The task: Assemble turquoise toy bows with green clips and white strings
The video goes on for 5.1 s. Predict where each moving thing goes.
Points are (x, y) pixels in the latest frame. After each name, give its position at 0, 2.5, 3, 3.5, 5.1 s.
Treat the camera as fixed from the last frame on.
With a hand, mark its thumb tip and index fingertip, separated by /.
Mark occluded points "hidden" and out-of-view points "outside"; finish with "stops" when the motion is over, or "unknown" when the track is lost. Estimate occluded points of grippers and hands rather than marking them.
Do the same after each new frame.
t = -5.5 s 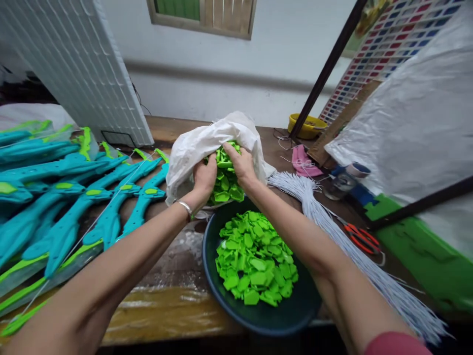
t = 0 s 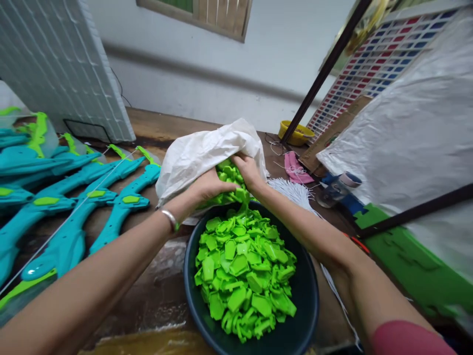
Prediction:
white woven sack: (207, 158) (207, 158) (207, 158) (207, 158) (219, 164)
handful of green clips: hidden hidden (218, 186) (228, 179) hidden

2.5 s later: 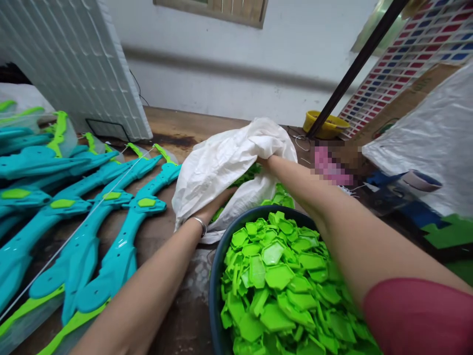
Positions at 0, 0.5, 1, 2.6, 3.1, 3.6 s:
white woven sack: (229, 163) (229, 163) (229, 163) (252, 162) (285, 133) (301, 147)
handful of green clips: hidden (242, 188) (258, 181) hidden hidden hidden

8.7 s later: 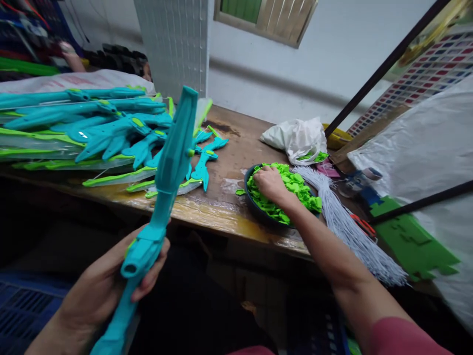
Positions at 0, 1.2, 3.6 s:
turquoise toy bow: hidden (150, 304) (193, 274)
green hexagonal clip: (258, 172) (174, 306) (184, 282)
right hand: (258, 180)/(256, 184) (177, 294)/(172, 305) (326, 231)/(332, 230)

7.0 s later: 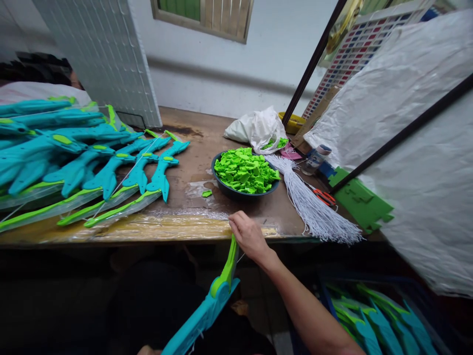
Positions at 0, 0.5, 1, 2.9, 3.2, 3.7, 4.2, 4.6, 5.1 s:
turquoise toy bow: (185, 337) (201, 321) (172, 347) outside outside outside outside outside outside
white string: (239, 258) (209, 261) (154, 265) outside outside outside (172, 342) (166, 347) outside

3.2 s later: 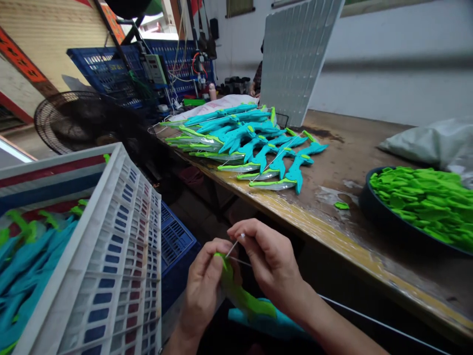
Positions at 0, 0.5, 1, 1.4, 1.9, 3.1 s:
turquoise toy bow: (285, 325) (343, 324) (351, 327) (350, 326) (269, 312) (250, 318)
white string: (362, 316) (355, 304) (361, 310) (360, 309) (354, 304) (336, 311)
left hand: (220, 253)/(228, 252) (225, 253)/(231, 259) (231, 253)/(232, 258) (228, 245)/(230, 256) (230, 249)/(234, 255) (228, 252)/(232, 263)
right hand: (242, 238)/(235, 242) (235, 252)/(239, 263) (238, 253)/(241, 258) (237, 253)/(239, 260) (236, 254)/(230, 262) (241, 254)/(239, 261)

